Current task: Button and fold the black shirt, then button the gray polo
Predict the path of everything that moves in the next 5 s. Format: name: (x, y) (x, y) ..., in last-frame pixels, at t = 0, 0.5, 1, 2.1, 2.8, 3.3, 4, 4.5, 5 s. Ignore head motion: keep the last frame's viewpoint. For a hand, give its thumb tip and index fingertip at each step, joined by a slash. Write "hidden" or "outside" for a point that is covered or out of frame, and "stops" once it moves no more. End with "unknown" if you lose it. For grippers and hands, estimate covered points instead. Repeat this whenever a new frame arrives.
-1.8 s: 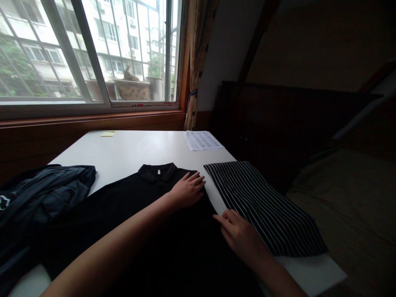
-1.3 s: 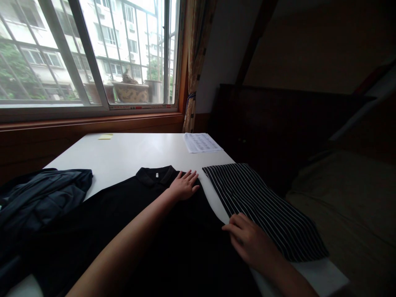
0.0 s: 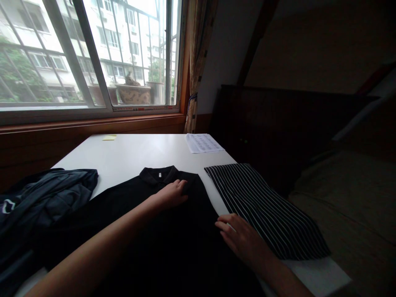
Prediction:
left hand: (186, 197)/(188, 183) (180, 201)/(187, 186) (199, 201)/(206, 190) (204, 190)/(203, 178) (203, 186)/(202, 175) (201, 185)/(200, 173) (148, 197)/(149, 185) (142, 189)/(143, 180) (144, 183)/(145, 174)
right hand: (226, 231)/(215, 225) (224, 234)/(217, 233) (218, 227)/(207, 220) (202, 242)/(197, 213) unknown

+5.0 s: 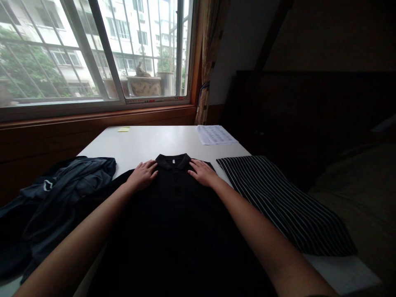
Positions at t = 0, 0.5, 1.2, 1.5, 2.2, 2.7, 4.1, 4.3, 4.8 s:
black polo shirt: (178, 228) (178, 228) (178, 228) (175, 224) (173, 222) (172, 221) (176, 222) (174, 221) (172, 221)
left hand: (158, 172)/(158, 164) (155, 172)/(158, 163) (122, 197)/(126, 186) (99, 194)/(96, 180) (95, 184)/(88, 167) (116, 193)/(98, 167) (113, 234)/(123, 227) (107, 236)/(124, 226) (104, 240)/(132, 215)
right hand: (189, 171)/(190, 163) (190, 171)/(190, 162) (192, 170)/(190, 163) (193, 170)/(190, 164) (194, 169)/(190, 165) (155, 204)/(145, 196) (156, 176)/(158, 170) (148, 172)/(152, 161) (143, 170)/(144, 157)

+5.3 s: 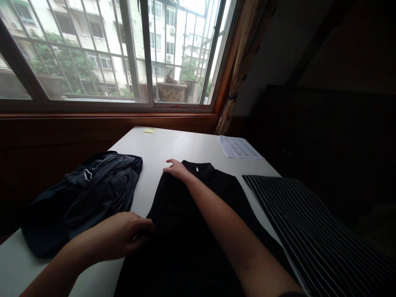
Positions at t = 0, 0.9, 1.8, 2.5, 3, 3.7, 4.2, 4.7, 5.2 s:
left hand: (142, 239)/(153, 238) (150, 222)/(156, 223) (154, 240)/(153, 239) (156, 238)/(154, 238) (168, 230)/(179, 208) (179, 225)/(184, 202) (182, 186)/(178, 173) (178, 178)/(178, 169) (168, 169)/(167, 168)
right hand: (164, 170)/(166, 163) (164, 172)/(163, 169) (159, 176)/(158, 172) (169, 165)/(166, 166) (194, 175)/(187, 170) (231, 213)/(228, 196) (229, 199)/(231, 187) (226, 192)/(229, 182) (239, 189)/(242, 180)

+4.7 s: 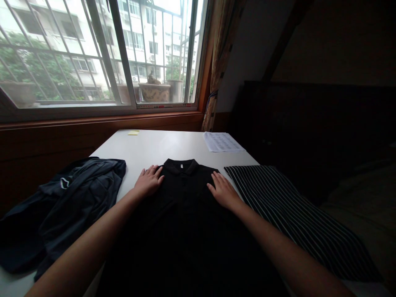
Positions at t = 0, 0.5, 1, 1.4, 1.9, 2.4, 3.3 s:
black polo shirt: (184, 231) (184, 230) (179, 223) (175, 216) (175, 216) (176, 220) (178, 222)
left hand: (162, 177)/(162, 168) (153, 169)/(152, 168) (145, 161)/(144, 162) (142, 160)/(141, 161) (142, 160)/(141, 161) (143, 161)/(142, 158) (129, 214)/(136, 204)
right hand: (208, 185)/(212, 175) (220, 180)/(223, 172) (212, 168)/(212, 162) (206, 166)/(209, 162) (225, 192)/(226, 183) (254, 244)/(246, 217) (288, 259)/(271, 234)

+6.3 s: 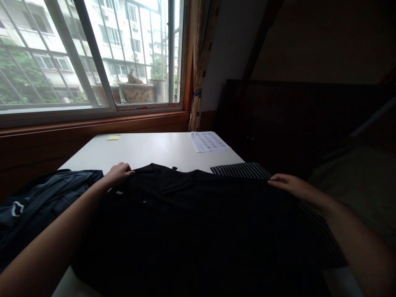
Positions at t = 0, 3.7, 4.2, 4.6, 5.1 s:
black polo shirt: (198, 231) (194, 242) (194, 234) (193, 225) (188, 217)
left hand: (136, 171)/(130, 172) (106, 228)/(113, 227) (137, 187)/(135, 183) (131, 177)/(127, 177) (127, 174)/(125, 174)
right hand: (268, 180)/(270, 185) (276, 194)/(272, 188) (247, 174)/(248, 173) (242, 160)/(243, 158) (231, 154)/(230, 151)

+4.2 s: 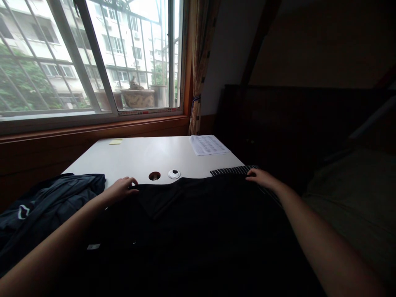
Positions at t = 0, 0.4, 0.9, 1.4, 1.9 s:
black polo shirt: (195, 238) (193, 228) (189, 220) (188, 219) (190, 224)
left hand: (138, 190)/(137, 186) (132, 181)/(129, 181) (129, 178)/(126, 177) (133, 175)/(133, 170) (161, 216)/(166, 198)
right hand: (246, 178)/(247, 176) (242, 163)/(242, 162) (231, 157)/(229, 154) (234, 160)/(233, 153) (233, 200)/(230, 187)

